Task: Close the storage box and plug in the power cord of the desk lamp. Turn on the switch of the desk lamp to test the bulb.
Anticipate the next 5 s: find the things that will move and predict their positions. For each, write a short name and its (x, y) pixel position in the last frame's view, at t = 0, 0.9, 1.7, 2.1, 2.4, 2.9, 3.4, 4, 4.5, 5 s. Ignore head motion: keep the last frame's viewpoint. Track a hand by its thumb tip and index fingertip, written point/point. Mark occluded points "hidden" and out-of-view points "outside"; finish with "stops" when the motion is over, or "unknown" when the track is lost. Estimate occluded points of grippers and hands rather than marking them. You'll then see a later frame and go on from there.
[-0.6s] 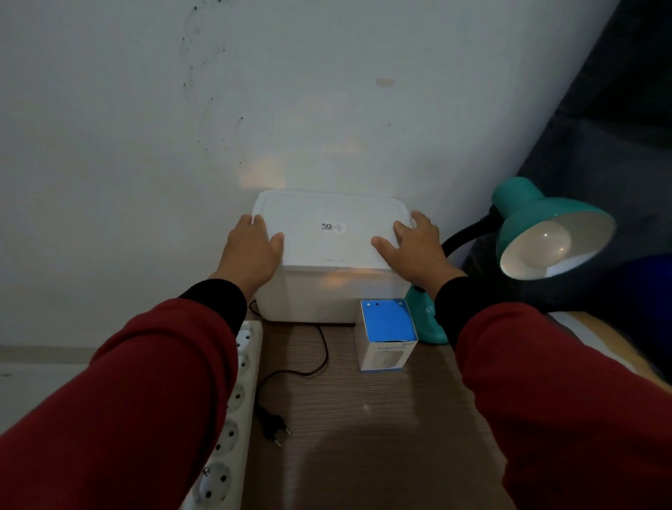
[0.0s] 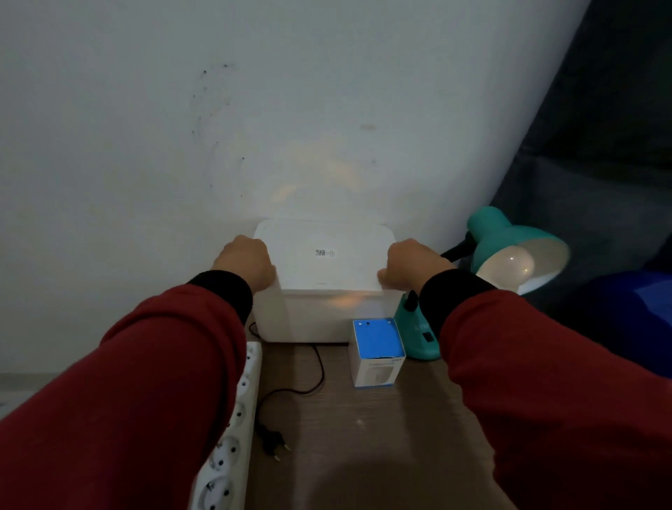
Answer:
black power plug with cord: (271, 441) (271, 441) (262, 434) (275, 431) (273, 432) (226, 440) (223, 453) stops
left hand: (269, 261)/(252, 262) (195, 337)/(174, 320) (202, 490)/(197, 451) (203, 487)/(204, 446) (202, 486)/(206, 447) (201, 484)/(206, 444) (201, 483)/(205, 443) (195, 474)/(197, 468) (221, 420)/(209, 398) (383, 349)/(368, 334)
right hand: (386, 269)/(396, 268) (333, 353)/(361, 319) (256, 447)/(277, 405) (267, 441)/(283, 397) (269, 429)/(262, 370) (218, 436)/(224, 408) (212, 452)/(218, 434) (243, 457)/(238, 405) (320, 420)/(337, 386) (449, 363)/(459, 338)

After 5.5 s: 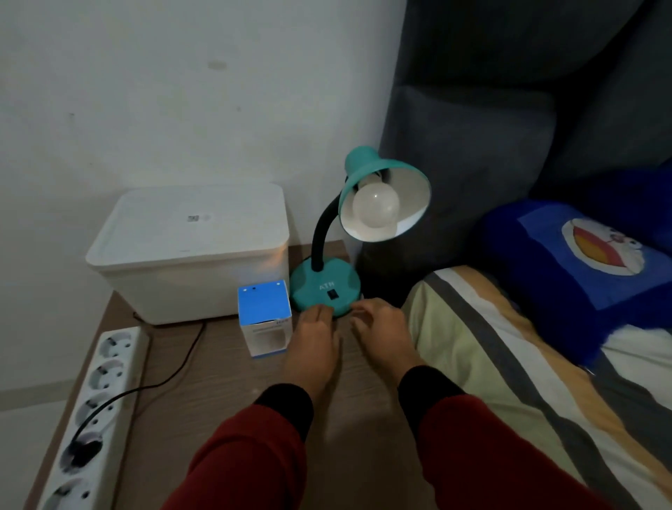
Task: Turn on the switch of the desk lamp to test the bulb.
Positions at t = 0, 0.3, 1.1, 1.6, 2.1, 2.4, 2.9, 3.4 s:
left hand: (336, 324)/(329, 297) (333, 341)/(325, 307) (332, 333)/(324, 308) (332, 336)/(324, 315) (331, 339)/(324, 311) (332, 335)/(323, 310) (333, 335)/(324, 304) (333, 331)/(325, 299)
right hand: (355, 320)/(350, 305) (345, 320)/(341, 295) (338, 321)/(334, 294) (345, 312)/(342, 302) (345, 313)/(340, 302) (346, 315)/(337, 292) (346, 309)/(336, 288) (351, 325)/(348, 301)

